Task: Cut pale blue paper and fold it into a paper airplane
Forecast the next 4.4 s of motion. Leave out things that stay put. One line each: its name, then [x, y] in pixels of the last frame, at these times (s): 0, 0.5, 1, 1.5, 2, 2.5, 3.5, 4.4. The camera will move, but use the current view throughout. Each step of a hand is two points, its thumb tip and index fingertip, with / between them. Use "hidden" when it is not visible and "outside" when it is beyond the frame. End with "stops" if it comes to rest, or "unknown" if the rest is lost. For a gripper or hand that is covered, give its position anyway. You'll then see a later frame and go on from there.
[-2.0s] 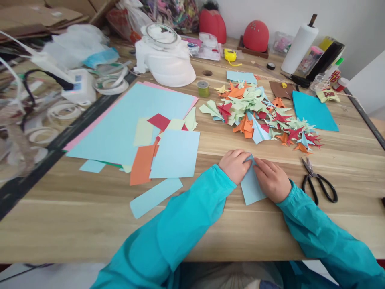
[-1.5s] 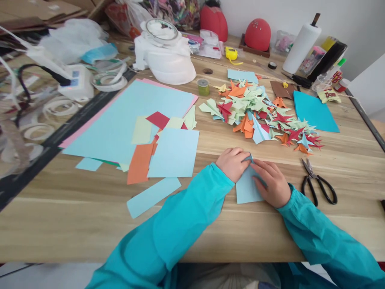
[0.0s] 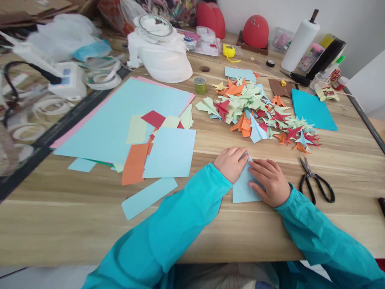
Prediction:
left hand: [246, 161]/[248, 155] [247, 163]/[250, 157] [246, 163]/[250, 157] [246, 162]/[250, 156] [246, 162]/[250, 157] [249, 166]/[251, 157] [249, 176]/[252, 158] [251, 171]/[251, 158]

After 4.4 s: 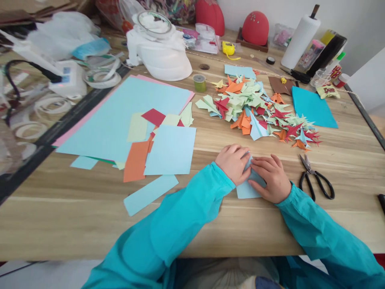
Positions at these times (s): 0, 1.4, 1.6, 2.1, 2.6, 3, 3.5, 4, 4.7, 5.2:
pale blue folded paper sheet: [249, 181] [254, 182] [252, 180] [252, 180] [251, 179] [249, 179] [249, 179] [249, 179] [248, 180] [248, 172]
right hand: [250, 181]/[249, 168] [258, 197]/[258, 174] [248, 183]/[250, 160] [249, 187]/[253, 165] [248, 177]/[250, 158] [246, 177]/[249, 162] [245, 171]/[247, 155] [246, 175]/[249, 160] [245, 175]/[248, 161] [245, 173]/[251, 158]

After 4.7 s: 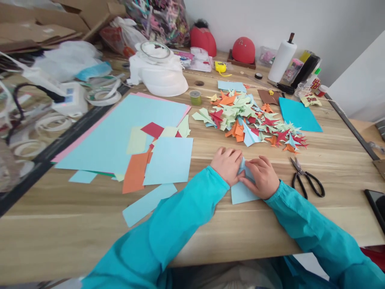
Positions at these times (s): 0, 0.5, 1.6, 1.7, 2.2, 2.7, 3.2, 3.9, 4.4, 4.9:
pale blue folded paper sheet: [244, 184] [243, 176] [245, 179] stops
left hand: [244, 171]/[244, 157] [243, 168]/[242, 160] [243, 169]/[245, 163] [244, 170]/[248, 165] [243, 169]/[247, 165] [244, 169]/[248, 163] [244, 170]/[247, 166] stops
right hand: [241, 179]/[243, 166] [241, 177]/[245, 163] [248, 167]/[243, 162] [248, 167]/[244, 163] [250, 161]/[245, 160] [250, 162]/[244, 154] [249, 162]/[245, 153] stops

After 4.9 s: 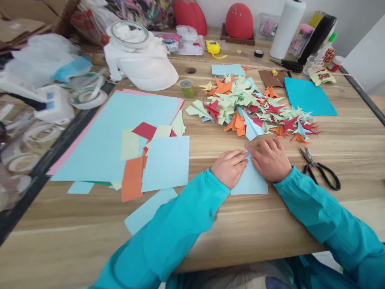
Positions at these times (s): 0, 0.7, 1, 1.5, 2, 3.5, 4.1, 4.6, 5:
left hand: [246, 167]/[249, 162] [246, 168]/[250, 163] [246, 168]/[250, 163] [246, 168]/[250, 163] [246, 167]/[250, 163] [235, 195]/[241, 185] [246, 163]/[249, 156] [252, 161]/[252, 156] [243, 177]/[249, 170]

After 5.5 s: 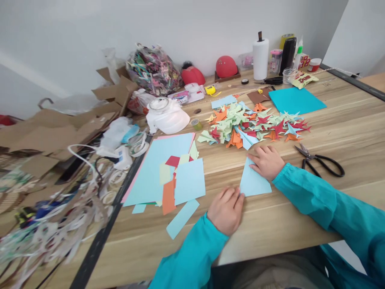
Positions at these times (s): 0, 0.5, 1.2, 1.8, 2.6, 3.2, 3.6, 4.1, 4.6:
pale blue folded paper sheet: [253, 180] [255, 180] [249, 185] [246, 184] [248, 171] [249, 172] [248, 164] [249, 169] [246, 168]
left hand: [239, 204]/[245, 195] [254, 176]/[248, 165] [254, 169]/[249, 174] [252, 169]/[250, 174] [247, 160]/[248, 159] [247, 160]/[248, 158] [247, 160]/[247, 157] [246, 180]/[250, 179] [245, 182]/[246, 181]
right hand: [250, 166]/[248, 155] [250, 165]/[252, 152] [245, 154]/[254, 162] [248, 153]/[255, 162] [245, 157]/[254, 164] [247, 157]/[254, 164] [250, 159]/[251, 159] [258, 174]/[257, 177] [256, 177]/[258, 177]

